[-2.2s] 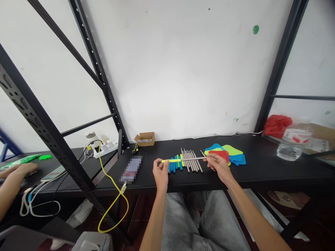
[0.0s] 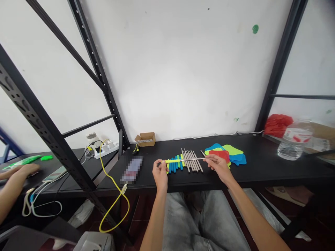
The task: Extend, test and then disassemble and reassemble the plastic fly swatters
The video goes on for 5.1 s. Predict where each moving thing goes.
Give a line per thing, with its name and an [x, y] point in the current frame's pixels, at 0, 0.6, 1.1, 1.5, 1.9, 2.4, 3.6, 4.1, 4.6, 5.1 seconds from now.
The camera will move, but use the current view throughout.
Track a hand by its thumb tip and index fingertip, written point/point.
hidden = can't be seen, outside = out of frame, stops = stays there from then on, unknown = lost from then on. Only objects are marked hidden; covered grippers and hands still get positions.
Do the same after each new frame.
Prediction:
yellow-green swatter handle: [172, 161] [173, 161] [176, 162] [177, 161] [177, 162] [177, 162] [176, 163] [176, 162] [176, 162] [179, 164]
left hand: [165, 161]/[163, 162] [167, 161]/[165, 162] [170, 162]/[169, 162] [170, 162]/[170, 162] [170, 161]/[170, 161] [169, 161]/[171, 161] [169, 161]/[170, 160] [168, 161]/[170, 161] [169, 161]/[171, 161] [173, 163]/[173, 161]

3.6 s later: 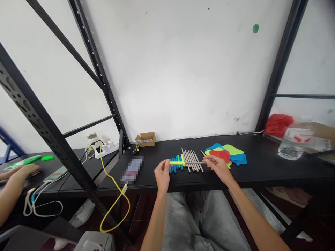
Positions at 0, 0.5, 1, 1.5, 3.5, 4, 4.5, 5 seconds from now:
telescopic metal rod: [195, 163] [195, 161] [195, 162] [196, 163] [192, 159] stops
left hand: [169, 161]/[171, 160] [168, 161]/[170, 161] [169, 161]/[171, 161] [173, 163]/[173, 161] [174, 162]/[176, 165] stops

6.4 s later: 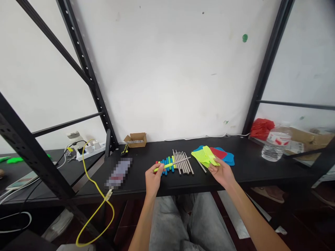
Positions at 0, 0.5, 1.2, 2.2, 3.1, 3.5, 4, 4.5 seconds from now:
yellow-green swatter head: [209, 155] [202, 158] [205, 157] [205, 159] [203, 160] [207, 158] stops
left hand: [163, 165]/[164, 165] [163, 165]/[164, 166] [164, 166]/[165, 167] [164, 166]/[165, 172] [166, 168]/[166, 166] [162, 165]/[163, 162] [158, 163]/[162, 166] [157, 164]/[159, 175]
right hand: [214, 159]/[216, 159] [206, 160]/[206, 156] [206, 160]/[206, 156] [206, 161]/[205, 157] [205, 161]/[205, 157] [209, 160]/[209, 155] [209, 160]/[210, 153] [207, 161]/[208, 152]

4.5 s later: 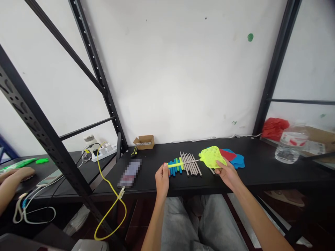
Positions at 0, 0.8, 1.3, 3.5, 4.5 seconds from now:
yellow-green swatter handle: [175, 165] [175, 165] [177, 166] [179, 173] [155, 168]
telescopic metal rod: [192, 162] [191, 163] [192, 163] [195, 167] [157, 160]
yellow-green swatter head: [213, 157] [212, 157] [212, 158] [214, 159] [162, 149]
left hand: [166, 165]/[168, 175] [167, 165]/[165, 177] [169, 166]/[169, 175] outside/[225, 244] [154, 173]/[155, 167]

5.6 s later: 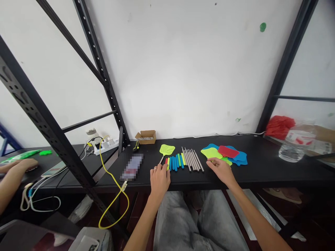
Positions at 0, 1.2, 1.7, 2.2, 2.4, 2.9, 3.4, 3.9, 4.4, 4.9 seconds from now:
red swatter handle: [166, 162] [167, 159] [185, 168] [188, 171] [188, 172] [188, 172] [186, 171] [186, 172] [188, 172] [185, 173]
telescopic metal rod: [210, 162] [206, 155] [213, 156] [210, 158] [210, 158] [207, 162] [202, 162] [200, 163] [202, 163] [198, 165]
left hand: [167, 170]/[168, 166] [166, 165]/[166, 159] [181, 172]/[184, 169] [182, 175]/[186, 173] [182, 175]/[186, 174] [181, 176]/[186, 174] [179, 173]/[184, 173] [180, 175]/[184, 174] [182, 175]/[186, 173] [182, 175]/[184, 176]
right hand: [208, 162]/[208, 162] [212, 160]/[210, 161] [205, 156]/[205, 158] [201, 161]/[201, 163] [200, 163]/[199, 164] [196, 169]/[194, 169] [209, 156]/[204, 158] [204, 160]/[200, 164] [207, 158]/[202, 160] [203, 160]/[201, 165]

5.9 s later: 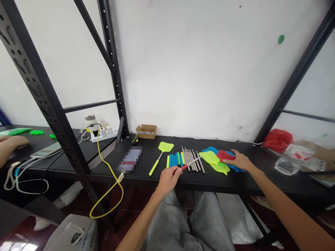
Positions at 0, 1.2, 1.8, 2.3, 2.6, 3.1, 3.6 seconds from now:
telescopic metal rod: [194, 161] [198, 164] [198, 167] stops
red swatter head: [226, 156] [219, 161] [219, 163] [219, 163] [218, 163] stops

